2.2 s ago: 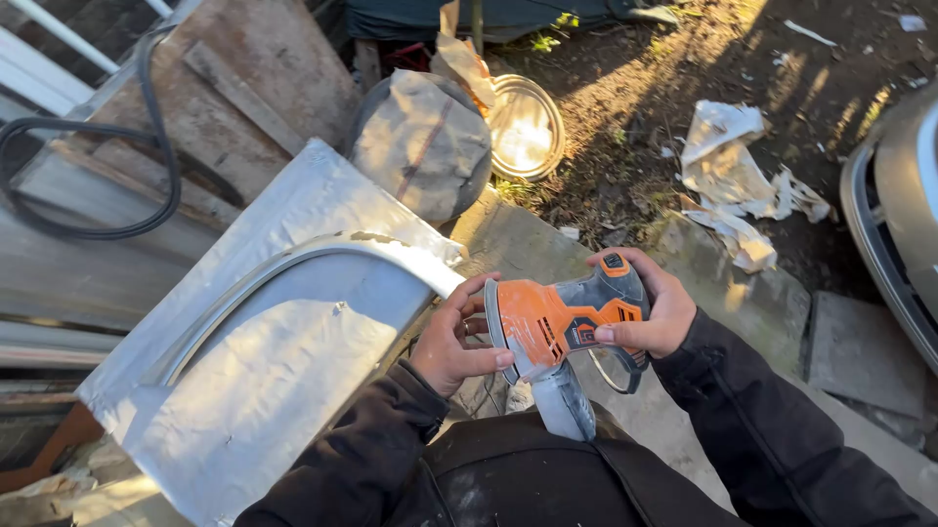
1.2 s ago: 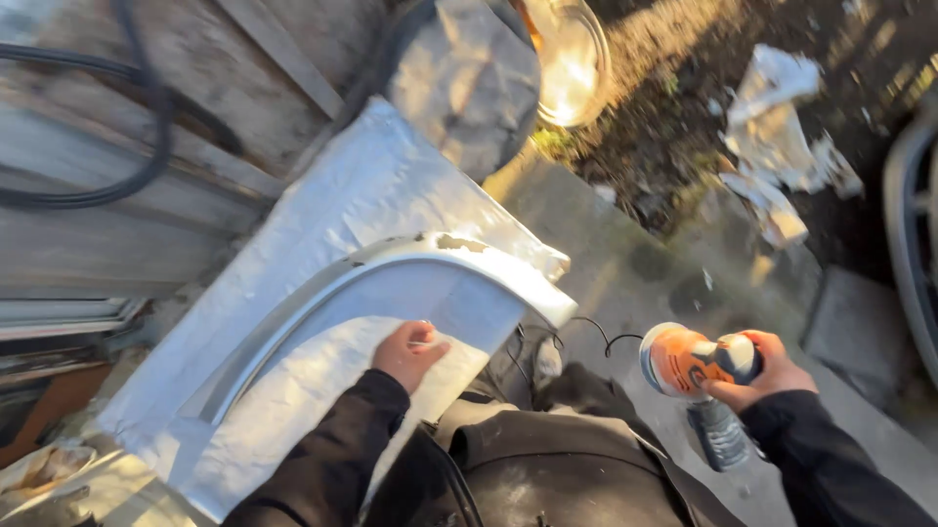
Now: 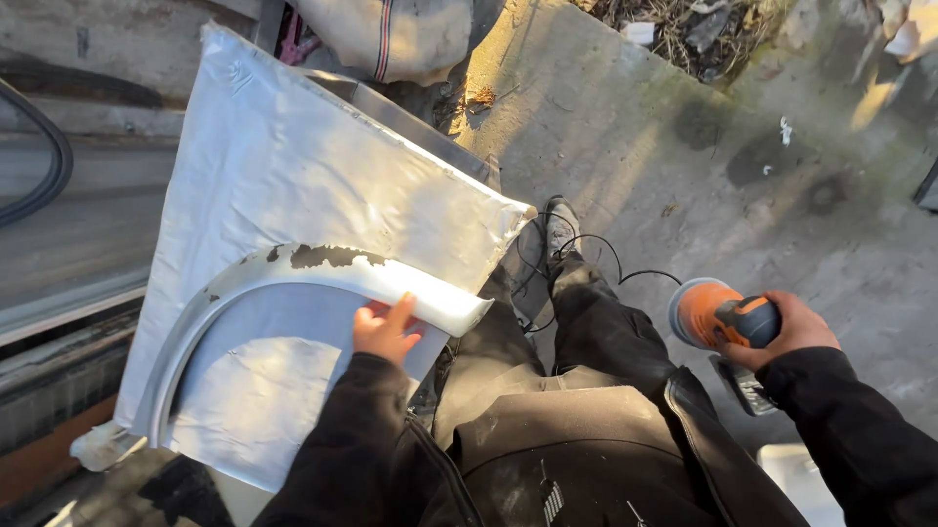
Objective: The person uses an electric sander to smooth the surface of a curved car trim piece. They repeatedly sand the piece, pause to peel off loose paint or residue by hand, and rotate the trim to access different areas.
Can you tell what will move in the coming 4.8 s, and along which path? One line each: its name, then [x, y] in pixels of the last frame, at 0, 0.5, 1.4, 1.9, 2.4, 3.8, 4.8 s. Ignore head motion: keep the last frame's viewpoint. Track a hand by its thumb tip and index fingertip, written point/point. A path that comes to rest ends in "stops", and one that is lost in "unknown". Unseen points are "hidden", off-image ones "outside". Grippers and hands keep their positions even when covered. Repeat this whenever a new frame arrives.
orange and black electric sander: [724, 319] [432, 290] [350, 310] stops
curved silver car trim piece with chipped paint: [249, 269] [10, 434] outside outside outside outside outside
left hand: [407, 295]/[396, 300] [309, 431]/[292, 393] outside/[125, 522] outside/[189, 503] outside/[237, 505] outside/[182, 509] outside/[246, 482]
right hand: [727, 352]/[767, 298] [479, 328]/[445, 252] [221, 515]/[247, 505] outside outside outside/[306, 505] [305, 509]/[306, 486]

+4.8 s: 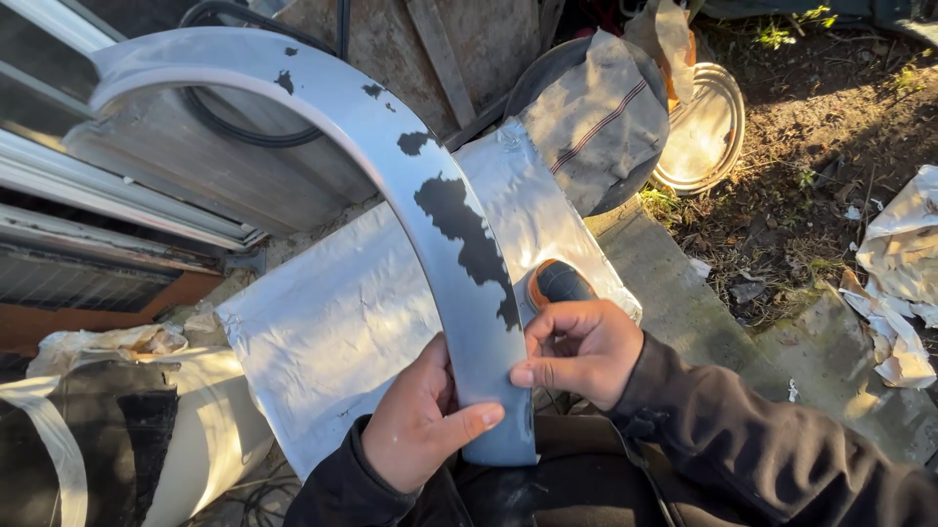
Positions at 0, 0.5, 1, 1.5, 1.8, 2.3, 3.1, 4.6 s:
curved silver car trim piece with chipped paint: [366, 124] [405, 112] [440, 140] [450, 169] [439, 181] [431, 224] [468, 222] [473, 241]
left hand: [491, 410]/[491, 337] [474, 420]/[475, 360] [445, 425]/[448, 386] [431, 430]/[431, 393] [453, 425]/[444, 336] [452, 358]/[441, 309] [463, 370]/[462, 320] [464, 378]/[465, 329]
right hand: [523, 377]/[527, 363] [511, 252]/[510, 254] [506, 261]/[516, 253] [505, 324]/[516, 296] [494, 354]/[489, 338] [501, 338]/[500, 331] [502, 301]/[506, 297] [506, 316]/[501, 311]

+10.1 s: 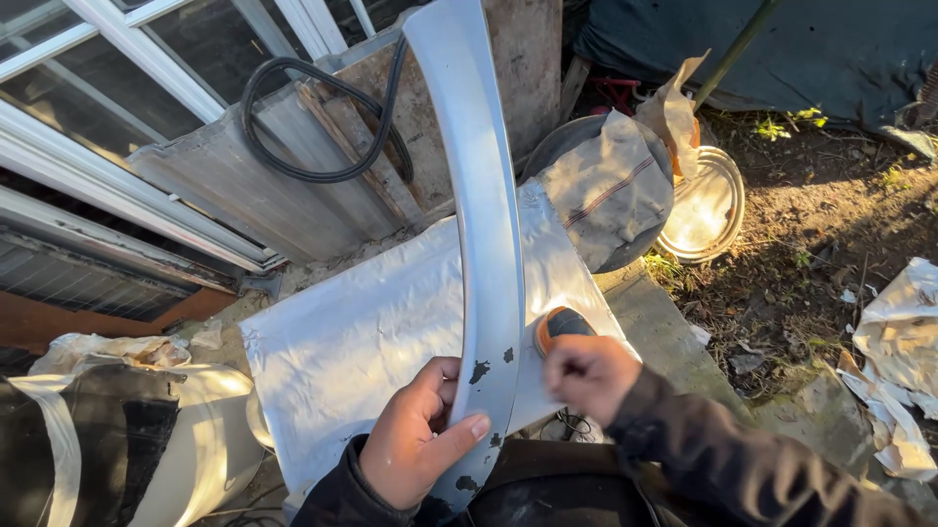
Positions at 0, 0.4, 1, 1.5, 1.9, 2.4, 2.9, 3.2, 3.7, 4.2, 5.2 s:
curved silver car trim piece with chipped paint: [494, 300] [487, 304] [507, 319] [522, 335] [539, 334] [528, 359] [487, 333] [450, 323] [154, 308] [350, 369] [382, 358]
left hand: [482, 420]/[481, 377] [473, 414]/[474, 373] [482, 416]/[484, 377] [472, 428]/[476, 395] [460, 441]/[466, 410] [440, 457]/[447, 418] [464, 408]/[462, 381] [439, 389]/[439, 363] [179, 323]/[180, 304] [333, 367]/[349, 352] [466, 524]/outside
right hand: [570, 392]/[550, 390] [643, 391]/[639, 394] [706, 439]/[722, 438] [648, 282]/[672, 274] [601, 208]/[616, 168] [768, 221]/[761, 230] [696, 424]/[708, 441] [684, 432]/[701, 452] [696, 466]/[714, 485] [698, 462]/[715, 475] [699, 464]/[705, 472]

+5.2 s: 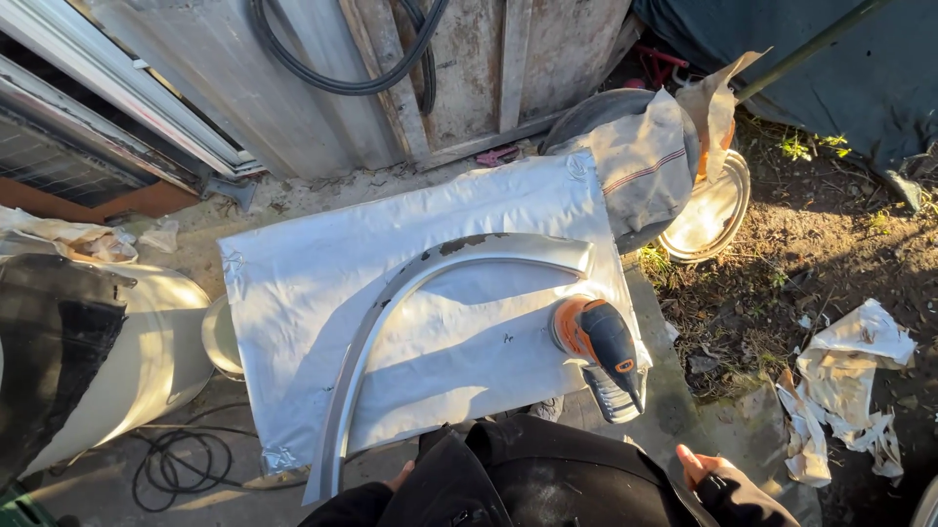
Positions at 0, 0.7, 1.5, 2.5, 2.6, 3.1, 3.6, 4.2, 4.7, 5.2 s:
curved silver car trim piece with chipped paint: [381, 303] [381, 303] [381, 303] [371, 308] [371, 297] [269, 382] [237, 456] [262, 427] stops
left hand: [442, 483]/[430, 488] [433, 405]/[424, 425] [427, 511]/outside [485, 253]/[480, 257] [480, 254]/[476, 250] [468, 433]/[472, 396] outside/[527, 465] outside/[532, 456] outside/[526, 451] outside/[512, 447]
right hand: [680, 462]/[682, 469] [665, 451]/[670, 456] [643, 370]/[645, 359] [716, 465]/[722, 459] [712, 469]/[715, 458] [705, 421]/[703, 361] [726, 462]/[734, 457] [789, 493]/[759, 480] [774, 484]/[770, 489] [769, 481]/[757, 485]

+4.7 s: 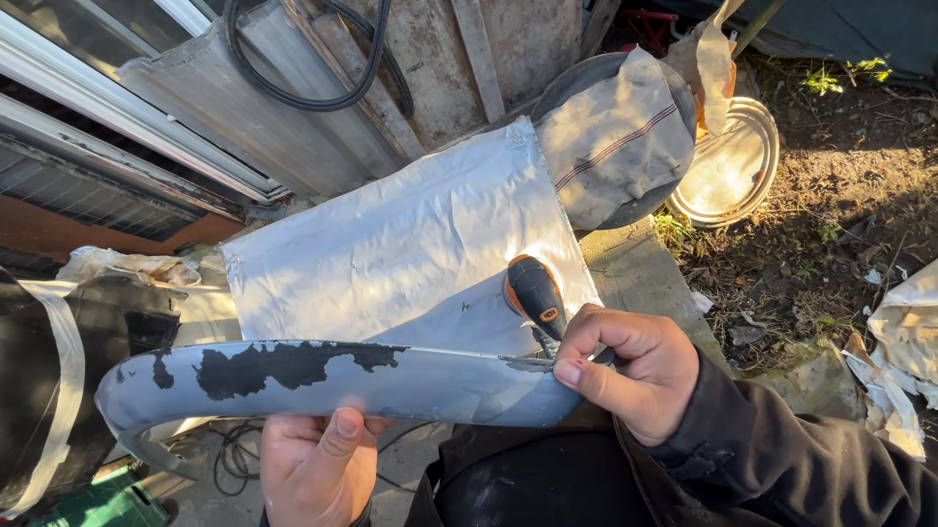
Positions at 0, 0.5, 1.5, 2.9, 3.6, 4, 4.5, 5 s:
curved silver car trim piece with chipped paint: [220, 378] [220, 381] [217, 396] [207, 382] [206, 381] [205, 380] [213, 393] [208, 414]
left hand: [345, 408]/[348, 353] [340, 408]/[346, 354] [368, 420]/[370, 386] [351, 417]/[351, 368] [349, 418]/[351, 369] [341, 421]/[341, 370] [336, 442]/[335, 395] [388, 466]/[367, 437]
right hand: [566, 370]/[570, 378] [565, 369]/[562, 376] [550, 372]/[574, 381] [551, 412]/[573, 393] [555, 431]/[576, 399] [564, 395]/[569, 404] [575, 425]/[576, 428] [544, 438]/[582, 435]

